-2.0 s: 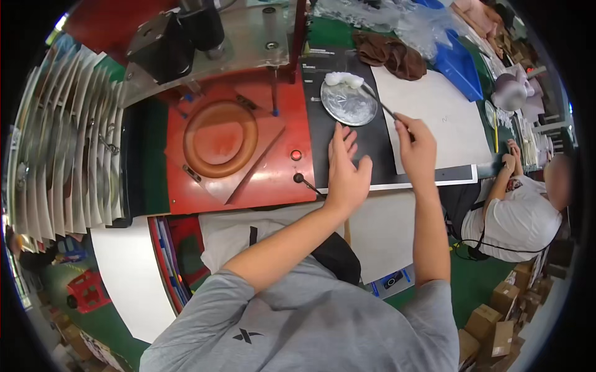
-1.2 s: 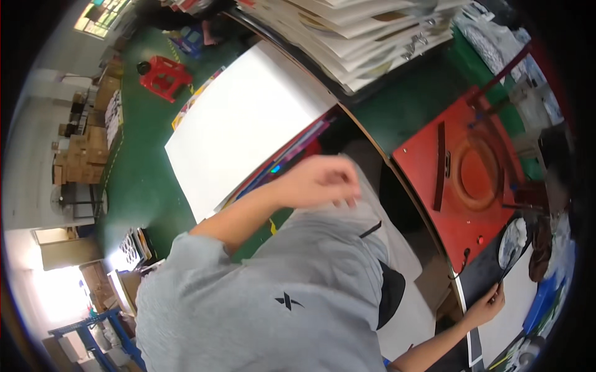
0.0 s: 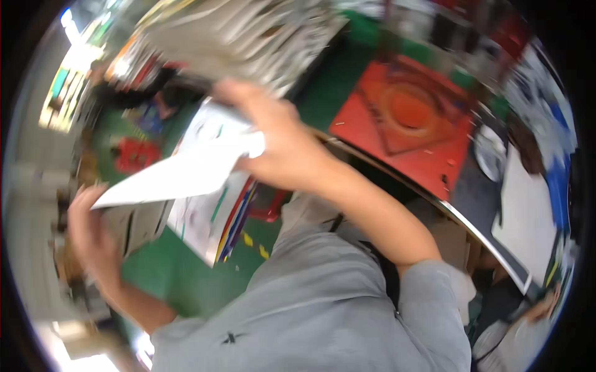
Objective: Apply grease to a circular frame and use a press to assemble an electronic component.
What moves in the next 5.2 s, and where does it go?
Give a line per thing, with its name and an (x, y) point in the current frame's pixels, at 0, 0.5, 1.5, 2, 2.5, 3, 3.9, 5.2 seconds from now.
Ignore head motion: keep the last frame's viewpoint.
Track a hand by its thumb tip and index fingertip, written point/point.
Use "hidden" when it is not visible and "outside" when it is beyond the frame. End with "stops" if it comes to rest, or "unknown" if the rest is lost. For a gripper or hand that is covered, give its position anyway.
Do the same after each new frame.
white cardboard sheet with printed side: (168, 186) (478, 270) (435, 299) (437, 275) (425, 307) (436, 296) (458, 274) (458, 274)
white circular plastic frame: hidden hidden (223, 149) (223, 149) (236, 147) (303, 168) (405, 108) (403, 108)
translucent gear ring wound with gray strap: hidden hidden hidden hidden hidden hidden outside (236, 64)
left hand: (95, 217)/(98, 191) (157, 46)/(127, 10) (358, 209)/(375, 190) (112, 71)/(103, 53) (235, 174)/(228, 156) (274, 150)/(280, 134) (277, 83)/(288, 60) outside
right hand: (225, 157)/(221, 91) (504, 308)/(512, 303) (440, 316)/(440, 327) (417, 296)/(428, 301) (396, 291)/(401, 289) (407, 284)/(411, 282) (385, 154)/(393, 125) (367, 188)/(362, 143)

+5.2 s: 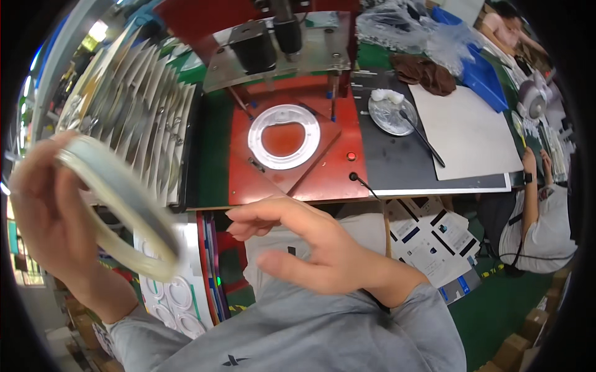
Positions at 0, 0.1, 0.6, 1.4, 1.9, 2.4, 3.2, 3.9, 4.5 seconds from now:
translucent gear ring wound with gray strap: (119, 208) (182, 229) (314, 233) (339, 236) (345, 246) (351, 234) (348, 239) (363, 216) (333, 211)
left hand: (63, 168)/(54, 143) (128, 195)/(107, 164) (267, 264)/(271, 223) (340, 259)/(351, 233) (326, 259)/(338, 232) (305, 227)/(323, 211) (331, 244)/(343, 220) (321, 230)/(325, 209) (295, 225)/(296, 203)
right hand: (256, 267)/(237, 225) (259, 276)/(223, 233) (395, 214)/(363, 248) (362, 250)/(377, 255) (377, 255)/(390, 259) (400, 234)/(411, 260) (381, 246)/(385, 255) (410, 194)/(400, 229) (427, 139)/(431, 136)

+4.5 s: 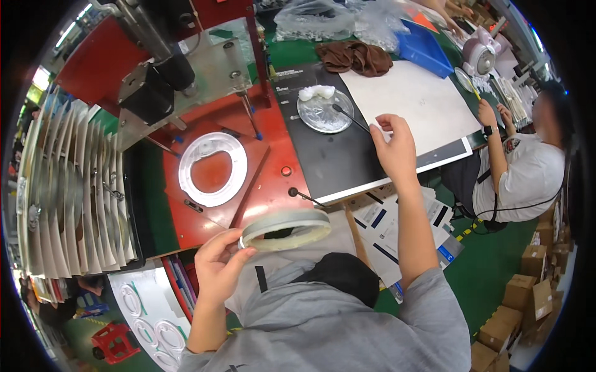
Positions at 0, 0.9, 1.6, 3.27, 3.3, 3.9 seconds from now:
black grease brush: (359, 125) (362, 115) (353, 179) (368, 119) (372, 117) (345, 136)
translucent gear ring wound with gray strap: (285, 230) (272, 251) (267, 264) (258, 271) (256, 270) (230, 220)
left hand: (251, 252)/(246, 231) (233, 259)/(231, 240) (216, 249)/(214, 232) (221, 280)/(219, 263) (215, 276)/(213, 259) (193, 230)/(183, 214)
right hand: (371, 129)/(375, 124) (378, 124)/(379, 122) (377, 192)/(364, 183) (399, 147)/(387, 142) (394, 141)/(386, 136) (353, 155)/(354, 150)

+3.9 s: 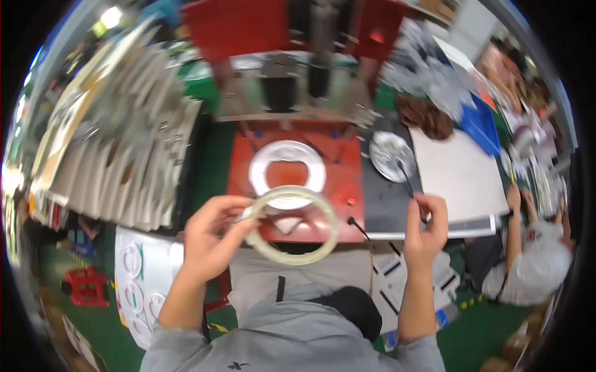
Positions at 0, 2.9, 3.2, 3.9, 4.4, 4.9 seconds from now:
translucent gear ring wound with gray strap: (292, 225) (294, 163) stops
red press lever handle: hidden (426, 17) (373, 44) stops
left hand: (252, 222)/(248, 202) (300, 182)/(296, 160) (256, 194)/(263, 175) (237, 241)/(241, 224) (318, 281)/(323, 264) (346, 284)/(348, 272)
right hand: (410, 205)/(414, 201) (437, 59)/(441, 43) (405, 173)/(423, 150) (423, 219)/(399, 184) (473, 273)/(471, 281) (457, 296)/(455, 297)

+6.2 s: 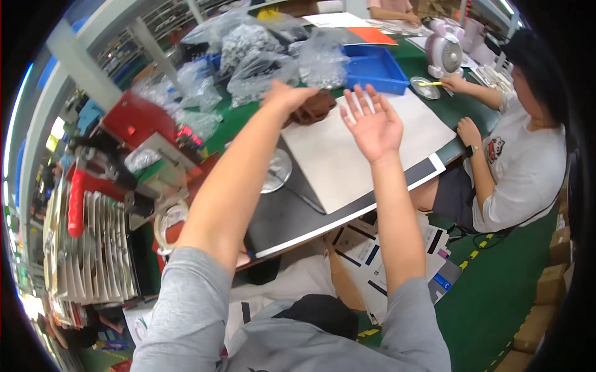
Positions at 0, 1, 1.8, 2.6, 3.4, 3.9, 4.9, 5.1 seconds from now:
brown cloth: (313, 107) (342, 68) (304, 61) (310, 74) (338, 107) (272, 59) (264, 104) (264, 104)
left hand: (312, 92)/(267, 85) (331, 63)/(338, 57) (294, 47)/(287, 37) (304, 63)/(302, 56) (322, 111)/(325, 97) (263, 44)/(263, 42) (194, 259)/(261, 243) (151, 273)/(158, 267)
right hand: (378, 95)/(364, 86) (408, 75)/(383, 48) (446, 158)/(415, 109) (463, 130)/(449, 105) (420, 115)/(406, 42) (522, 189)/(494, 115) (263, 336)/(237, 273) (227, 279)/(207, 259)

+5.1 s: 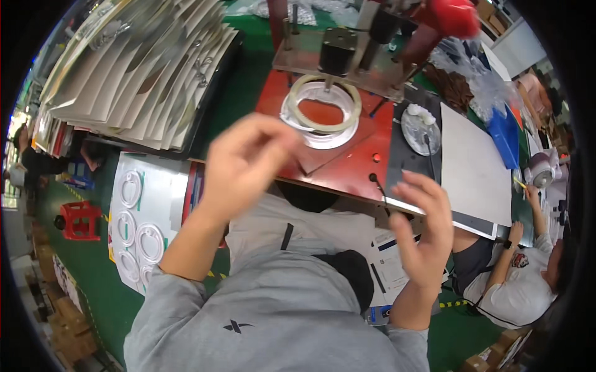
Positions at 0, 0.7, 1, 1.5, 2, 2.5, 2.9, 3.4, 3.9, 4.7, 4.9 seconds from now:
translucent gear ring wound with gray strap: (324, 102) (329, 104) (324, 105) (327, 101) (327, 102) (326, 106) (324, 112) stops
left hand: (290, 142)/(300, 139) (307, 142)/(310, 132) (298, 149)/(303, 140) (299, 138)/(300, 130) (299, 143)/(303, 136) (294, 151)/(307, 132) (289, 143)/(297, 126) (303, 110)/(302, 96) (302, 107)/(306, 95) (302, 101)/(302, 92) (303, 108)/(308, 98)
right hand: (390, 215)/(399, 186) (349, 139)/(345, 125) (342, 143)/(336, 130) (338, 137)/(337, 125) (340, 138)/(338, 125) (336, 142)/(333, 128) (326, 146)/(323, 133) (325, 146)/(321, 132) (328, 144)/(328, 124) (326, 104)/(352, 84) (325, 111)/(349, 88)

